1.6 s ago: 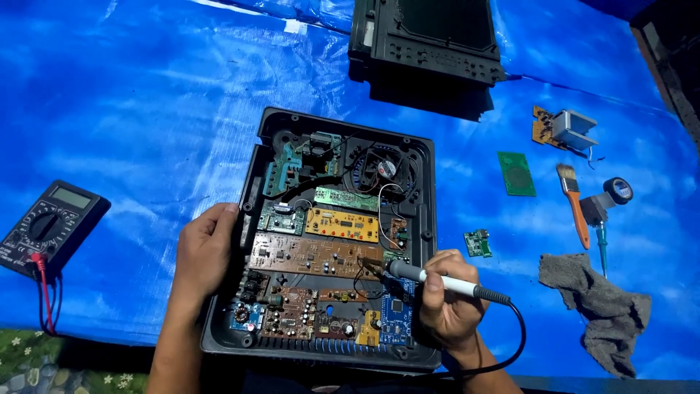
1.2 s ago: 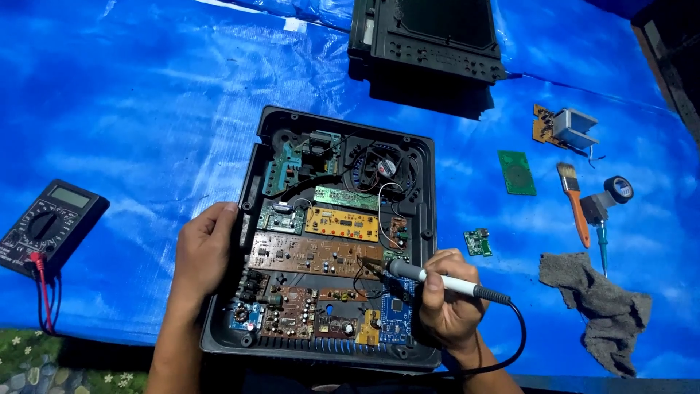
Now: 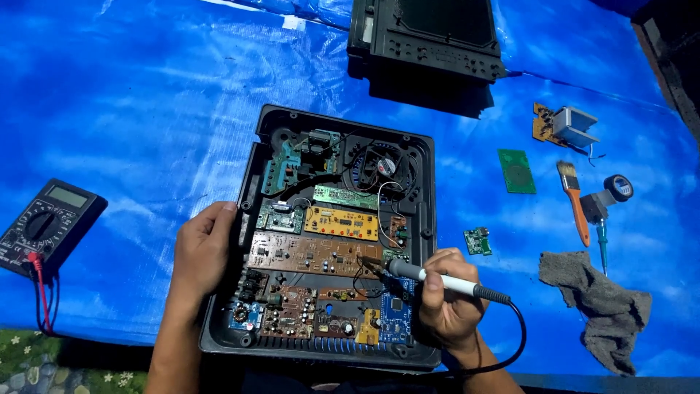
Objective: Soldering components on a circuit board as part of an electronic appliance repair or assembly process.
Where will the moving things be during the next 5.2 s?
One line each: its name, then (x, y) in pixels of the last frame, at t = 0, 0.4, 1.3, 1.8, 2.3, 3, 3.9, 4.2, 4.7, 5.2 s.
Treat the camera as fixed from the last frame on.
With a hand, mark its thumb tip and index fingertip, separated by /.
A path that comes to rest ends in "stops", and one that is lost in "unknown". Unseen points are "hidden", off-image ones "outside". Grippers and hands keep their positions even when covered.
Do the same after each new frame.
white and gray soldering iron: (430, 277) (431, 277) (409, 243) (354, 235) stops
left hand: (230, 205)/(247, 221) (230, 204)/(245, 224) (233, 205)/(249, 212) (230, 208)/(251, 216) (230, 208)/(250, 218) (230, 208)/(249, 217) (234, 204)/(252, 211) (230, 202)/(249, 222) (229, 201)/(242, 200) (229, 200)/(240, 196)
right hand: (429, 274)/(431, 272) (431, 274)/(432, 272) (402, 243)/(402, 238) (345, 236)/(349, 230) stops

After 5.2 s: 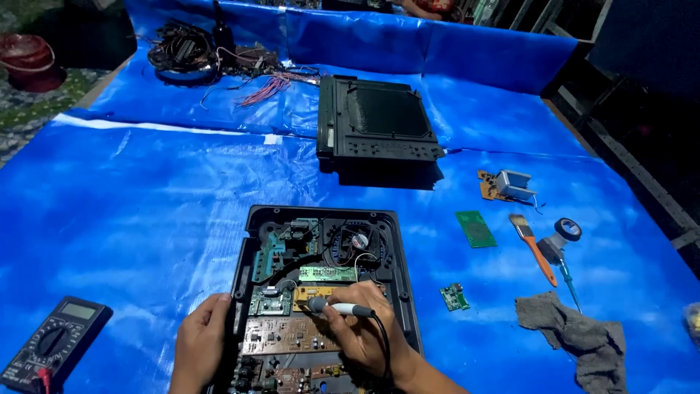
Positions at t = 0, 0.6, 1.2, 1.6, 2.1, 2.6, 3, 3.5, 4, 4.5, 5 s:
left hand: (225, 296)/(235, 291) (226, 296)/(240, 295) (227, 296)/(246, 304) (227, 297)/(247, 303) (227, 296)/(245, 304) (227, 296)/(245, 308) (227, 296)/(245, 308) (227, 297)/(235, 324) (227, 297)/(239, 323) (227, 297)/(244, 314) (227, 297)/(246, 308)

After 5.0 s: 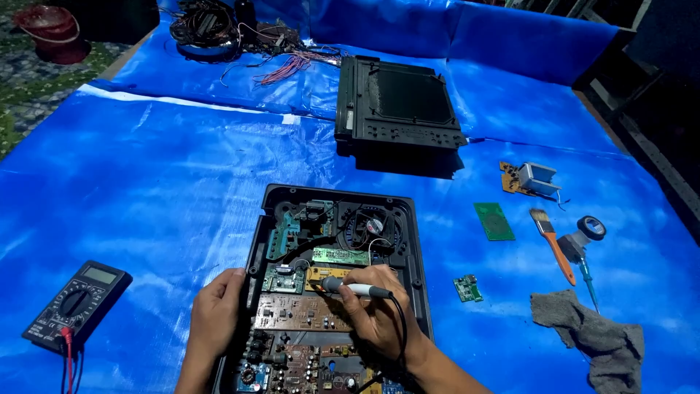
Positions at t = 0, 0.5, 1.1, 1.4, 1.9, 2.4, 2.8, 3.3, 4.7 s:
left hand: (241, 271)/(258, 283) (240, 271)/(255, 285) (240, 270)/(259, 277) (240, 270)/(258, 277) (240, 270)/(257, 278) (240, 271)/(257, 287) (241, 271)/(254, 292) (241, 271)/(248, 297) (241, 270)/(249, 296)

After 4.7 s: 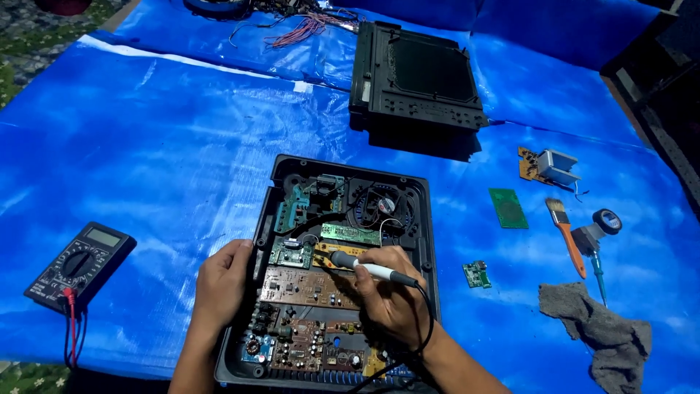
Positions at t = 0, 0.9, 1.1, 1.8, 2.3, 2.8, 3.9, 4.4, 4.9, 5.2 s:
white and gray soldering iron: (366, 267) (354, 266) stops
left hand: (247, 241)/(254, 268) (248, 243)/(258, 265) (248, 243)/(260, 264) (248, 242)/(259, 264) (248, 242)/(264, 256) (248, 242)/(257, 266) (248, 242)/(261, 261) (248, 243)/(256, 268) (248, 242)/(261, 261) (248, 242)/(263, 263)
right hand: (360, 270)/(360, 263) (349, 274)/(353, 261) stops

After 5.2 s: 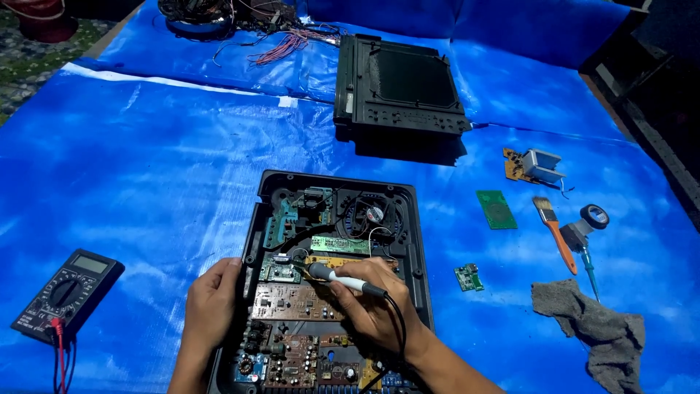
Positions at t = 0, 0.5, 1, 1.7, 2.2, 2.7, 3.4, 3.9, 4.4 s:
left hand: (236, 260)/(253, 280) (236, 260)/(254, 275) (236, 260)/(251, 281) (237, 260)/(238, 291) (236, 260)/(237, 289) (237, 260)/(249, 282) (237, 260)/(247, 285) (237, 261)/(249, 282) (237, 261)/(243, 286)

